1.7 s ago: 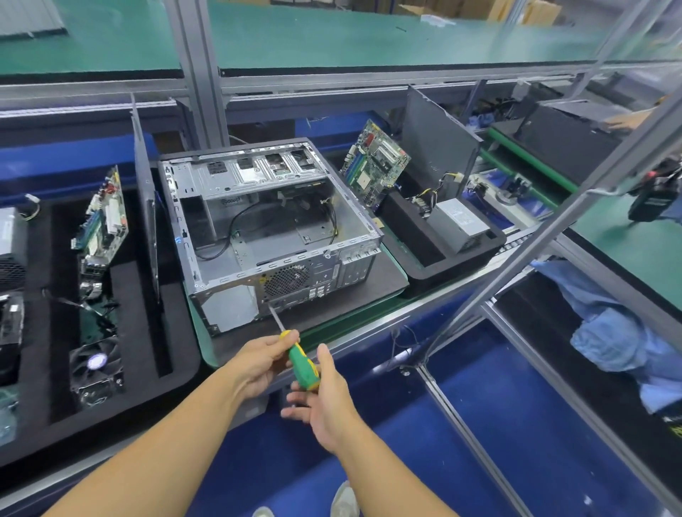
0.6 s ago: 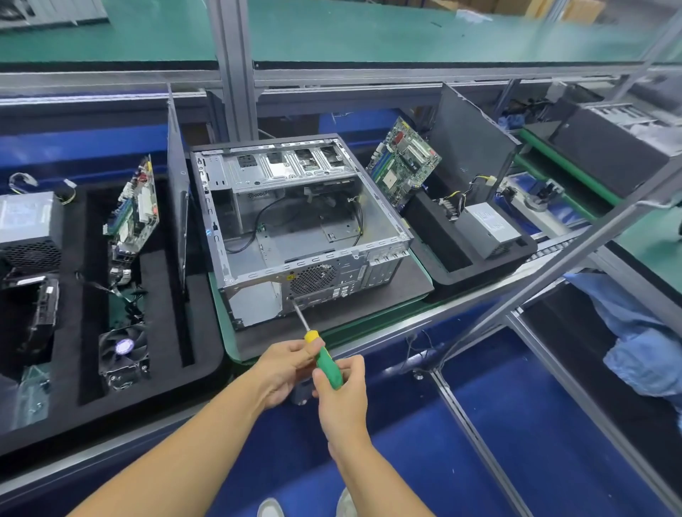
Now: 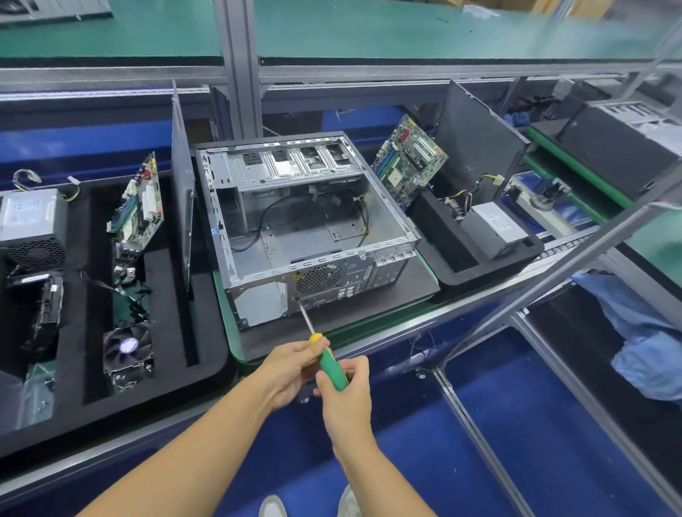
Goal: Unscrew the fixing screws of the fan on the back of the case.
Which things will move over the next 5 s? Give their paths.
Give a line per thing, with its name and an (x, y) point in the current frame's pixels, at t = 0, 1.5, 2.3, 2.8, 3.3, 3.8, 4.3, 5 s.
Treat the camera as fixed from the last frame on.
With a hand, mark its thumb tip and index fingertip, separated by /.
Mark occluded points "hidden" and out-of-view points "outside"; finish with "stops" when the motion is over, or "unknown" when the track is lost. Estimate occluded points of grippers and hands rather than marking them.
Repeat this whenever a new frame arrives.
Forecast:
green and yellow screwdriver: (325, 355) (316, 358) (316, 356) (356, 355) (420, 331) (519, 265) (505, 244) (378, 331)
left hand: (326, 340)/(332, 350) (300, 300)/(310, 303) (302, 303)/(309, 306) (297, 321)/(305, 319) (378, 307)/(390, 312) (452, 242)/(450, 248) (458, 217)/(466, 226) (331, 265)/(338, 241)
right hand: (321, 375)/(334, 370) (329, 363)/(305, 378) (316, 363)/(314, 370) (355, 367)/(356, 372) (415, 340)/(416, 344) (516, 272)/(514, 279) (502, 250)/(500, 254) (375, 336)/(365, 338)

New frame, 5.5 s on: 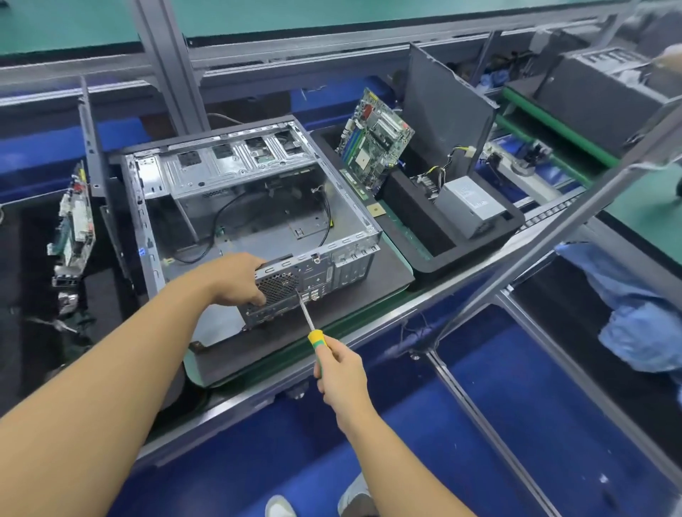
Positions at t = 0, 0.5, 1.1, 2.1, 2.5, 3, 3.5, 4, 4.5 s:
right hand: (317, 335)/(311, 352) (320, 336)/(318, 359) (318, 335)/(316, 356) (325, 346)/(309, 360) (310, 347)/(319, 350) (309, 360)/(324, 361) (327, 340)/(311, 366) (315, 356)/(327, 356) (333, 351)/(313, 366)

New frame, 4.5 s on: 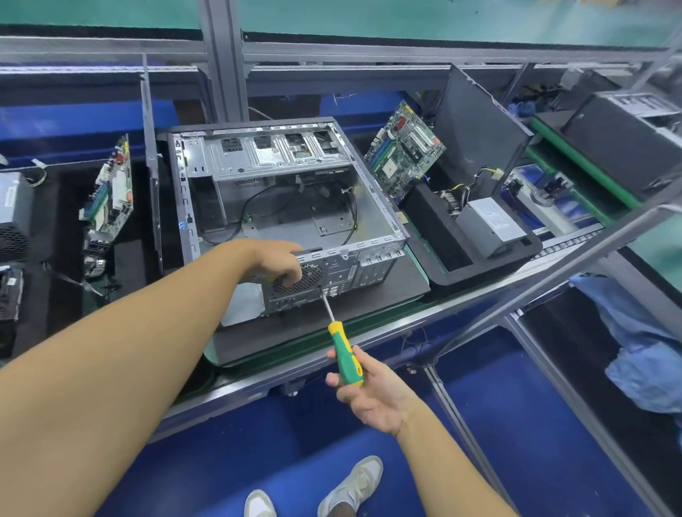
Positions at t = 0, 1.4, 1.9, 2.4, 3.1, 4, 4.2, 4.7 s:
left hand: (288, 283)/(294, 276) (288, 282)/(299, 266) (285, 282)/(297, 268) (288, 283)/(295, 271) (288, 283)/(301, 265) (302, 269)/(309, 244) (320, 296)/(322, 301) (325, 288)/(325, 293)
right hand: (348, 347)/(328, 358) (350, 348)/(335, 361) (348, 347)/(330, 361) (345, 346)/(329, 359) (336, 350)/(345, 342) (345, 335)/(337, 342) stops

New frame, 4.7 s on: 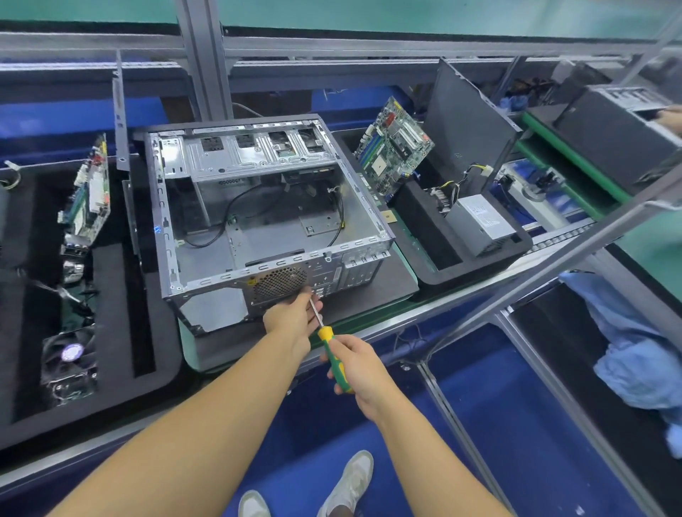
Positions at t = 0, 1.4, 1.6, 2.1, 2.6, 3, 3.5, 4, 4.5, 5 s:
green and yellow screwdriver: (329, 344) (287, 345) (281, 343) (277, 344) (276, 343) (279, 339) (269, 344) (277, 342) (288, 338) (280, 343)
left hand: (311, 290)/(312, 295) (264, 315)/(277, 318) (261, 288)/(283, 294) (259, 286)/(279, 293) (225, 277)/(234, 282) (243, 289)/(243, 275) (255, 279)/(249, 264) stops
right hand: (330, 341)/(320, 344) (287, 351)/(276, 353) (282, 346)/(270, 348) (278, 346)/(266, 349) (275, 347)/(262, 357) (265, 349)/(280, 349) (259, 352)/(269, 360) (268, 354)/(275, 359) (294, 340)/(264, 356) (280, 340)/(267, 358)

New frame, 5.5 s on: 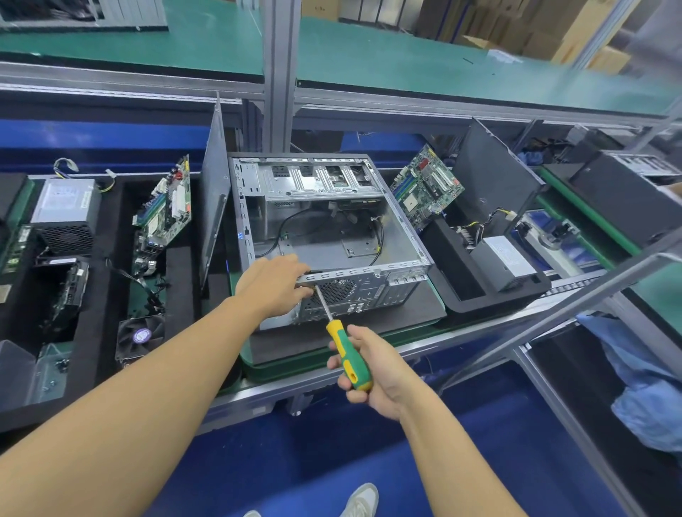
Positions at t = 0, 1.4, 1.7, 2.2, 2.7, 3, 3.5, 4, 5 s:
green and yellow screwdriver: (340, 338) (342, 335) (339, 341) (337, 343) (341, 337) (342, 339) (344, 340) (345, 336) (327, 298)
right hand: (343, 333)/(331, 349) (334, 355)/(343, 337) (341, 345)/(324, 340) (340, 341)/(323, 346) (334, 345)/(338, 341) (335, 344)/(337, 340) (336, 345)/(338, 341) (340, 348)/(344, 340) (314, 284)/(310, 293)

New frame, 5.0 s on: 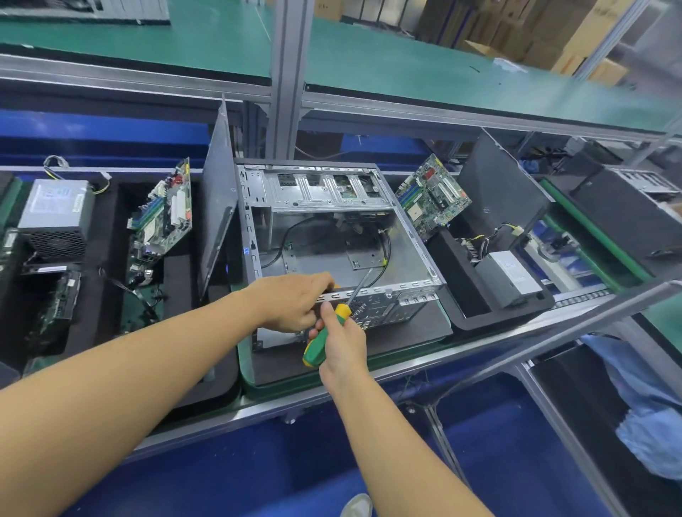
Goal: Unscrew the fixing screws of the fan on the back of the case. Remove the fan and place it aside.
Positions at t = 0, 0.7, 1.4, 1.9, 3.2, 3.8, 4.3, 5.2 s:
green and yellow screwdriver: (337, 320) (355, 333) (421, 269) (519, 257) (419, 233) (319, 249) (304, 247) (426, 204)
black square case fan: hidden hidden (326, 279) (326, 279) (332, 280) (337, 276) (320, 283) (450, 197)
left hand: (317, 311)/(326, 291) (319, 306)/(319, 289) (398, 270)/(415, 268) (475, 251)/(482, 257) (339, 288)/(316, 263) (329, 262)/(332, 248) (312, 260)/(313, 256) (457, 195)/(431, 209)
right hand: (323, 304)/(319, 315) (338, 326)/(334, 329) (409, 277)/(401, 275) (501, 256)/(497, 259) (404, 223)/(400, 227) (335, 239)/(331, 252) (340, 296)/(323, 257) (452, 208)/(458, 162)

